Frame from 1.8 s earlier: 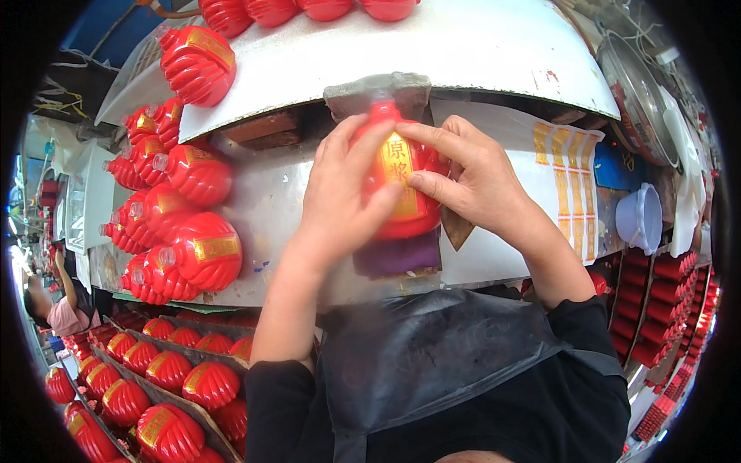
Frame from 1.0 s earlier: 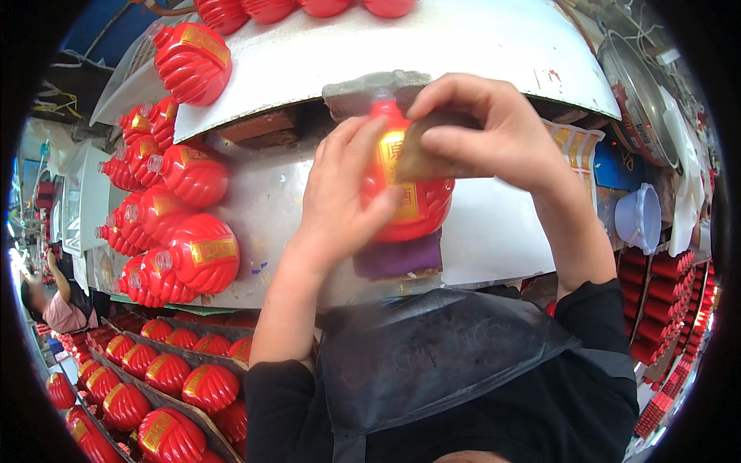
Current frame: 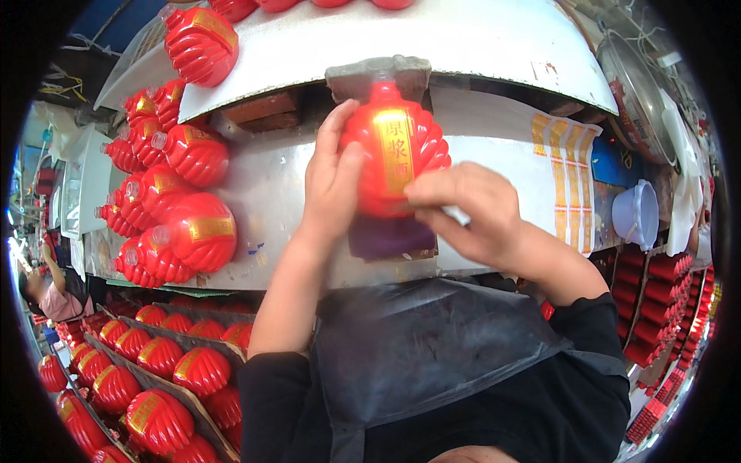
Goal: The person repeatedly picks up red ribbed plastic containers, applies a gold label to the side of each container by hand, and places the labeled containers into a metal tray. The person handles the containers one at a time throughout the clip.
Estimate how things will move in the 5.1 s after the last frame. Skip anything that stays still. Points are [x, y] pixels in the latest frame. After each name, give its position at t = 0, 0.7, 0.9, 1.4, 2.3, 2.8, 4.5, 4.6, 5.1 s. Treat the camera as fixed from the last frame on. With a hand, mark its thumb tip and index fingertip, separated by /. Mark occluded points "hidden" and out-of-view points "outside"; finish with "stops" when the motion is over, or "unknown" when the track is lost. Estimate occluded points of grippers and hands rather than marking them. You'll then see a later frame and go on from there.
red ribbed container: [394, 153] [398, 167] [391, 170] [385, 171] [381, 169] [340, 133] [269, 25] stops
red ribbed container: hidden hidden hidden hidden hidden hidden [630, 292] [642, 283] [651, 105]
flat brown scraper: [424, 208] [410, 85] [413, 128] [425, 120] [426, 155] [519, 145] [635, 337] [645, 332] [659, 143]
left hand: [359, 145]/[347, 103] [400, 129]/[371, 85] [387, 116]/[373, 82] [361, 101]/[364, 84] [355, 124]/[349, 106] [276, 81]/[274, 61] [286, 22]/[295, 5] [299, 29]/[309, 11] [359, 142]/[367, 128]
right hand: [420, 208]/[414, 195] [410, 82]/[399, 59] [433, 150]/[428, 140] [424, 124]/[420, 91] [440, 135]/[434, 106] [530, 151]/[531, 130] [649, 310]/[645, 315] [664, 306]/[660, 311] [670, 121]/[663, 119]

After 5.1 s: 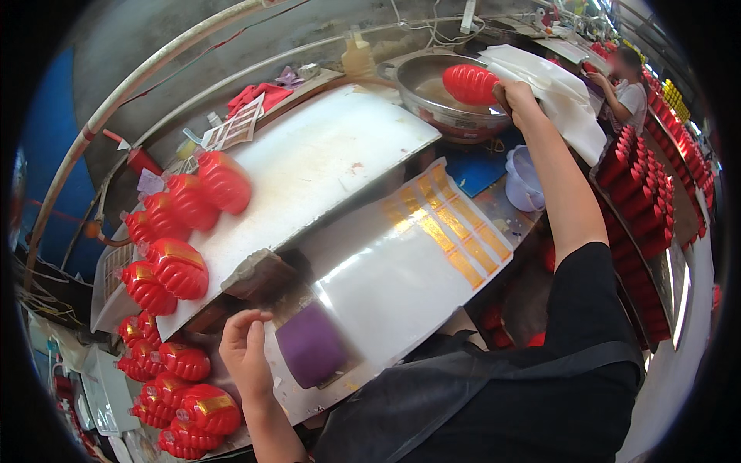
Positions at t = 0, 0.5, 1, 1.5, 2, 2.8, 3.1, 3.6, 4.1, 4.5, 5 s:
red ribbed container: [472, 84] [458, 94] [460, 78] [326, 230] [285, 317] [284, 313] [287, 312] [279, 316] [279, 316] [283, 317] [287, 314]
flat brown scraper: [504, 104] [484, 112] [491, 91] [396, 216] [427, 257] [451, 329] [479, 321] [436, 324] [381, 324] [329, 322] [358, 331]
gold label strip: [395, 213] [395, 213] [395, 213] [395, 213] [395, 213] [424, 290] [430, 298] [253, 308] [253, 323] [274, 317] [278, 315]
left hand: [257, 323]/[256, 313] [248, 330]/[247, 321] [252, 341]/[252, 330] [323, 337]/[309, 307] [273, 321]/[247, 295] [274, 324]/[244, 304] [286, 326]/[249, 304] [263, 313]/[241, 289] [273, 314]/[246, 289] [293, 321]/[256, 288] [273, 332]/[252, 305]
right hand: [495, 74]/[491, 81] [471, 97]/[484, 98] [485, 67]/[483, 76] [330, 182]/[340, 173] [406, 227]/[404, 216] [454, 325]/[443, 309] [447, 302]/[448, 301] [297, 321]/[280, 320] [297, 350]/[281, 323] [286, 303]/[269, 279] [309, 314]/[297, 271]

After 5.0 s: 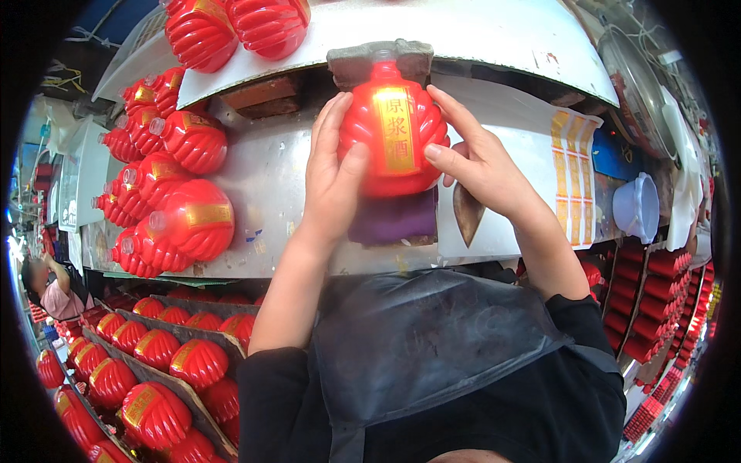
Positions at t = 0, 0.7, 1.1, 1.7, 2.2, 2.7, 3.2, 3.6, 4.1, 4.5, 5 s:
flat brown scraper: [467, 208] [470, 204] [465, 208] [458, 212] [452, 213] [452, 214] [454, 213] [418, 137] [403, 205] [414, 61] [421, 72]
gold label strip: [396, 130] [396, 129] [396, 129] [395, 130] [396, 130] [395, 129] [395, 129] [394, 126] [396, 130] [394, 130] [400, 148]
left hand: [365, 148]/[347, 100] [352, 147]/[345, 101] [378, 164]/[351, 103] [369, 163]/[354, 102] [360, 158]/[347, 98] [385, 165]/[352, 102] [392, 167]/[351, 104] [391, 169]/[353, 101] [363, 159]/[344, 107] [389, 136]/[347, 79] [400, 112]/[367, 63]
right hand: [427, 152]/[431, 96] [436, 142]/[431, 89] [426, 151]/[429, 98] [418, 158]/[430, 96] [413, 164]/[433, 96] [411, 164]/[434, 95] [417, 160]/[431, 93] [421, 128]/[403, 101] [424, 208]/[414, 201] [417, 58]/[408, 34] [426, 77]/[420, 52]

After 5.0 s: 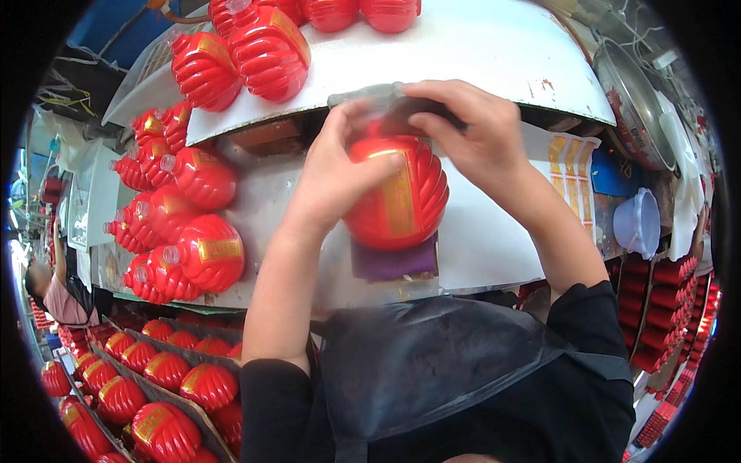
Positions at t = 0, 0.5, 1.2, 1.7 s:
red ribbed container: [396, 188] [391, 188] [387, 180] [391, 173]
flat brown scraper: [417, 116] [421, 163] [406, 179] hidden
gold label strip: [398, 192] [394, 197] [390, 178] [394, 170]
left hand: [398, 155]/[366, 104] [362, 135]/[372, 109] [357, 121]/[353, 109] [349, 169]/[339, 142]
right hand: [422, 119]/[415, 96] [430, 156]/[424, 126] [425, 188]/[418, 182] [419, 257]/[407, 250]

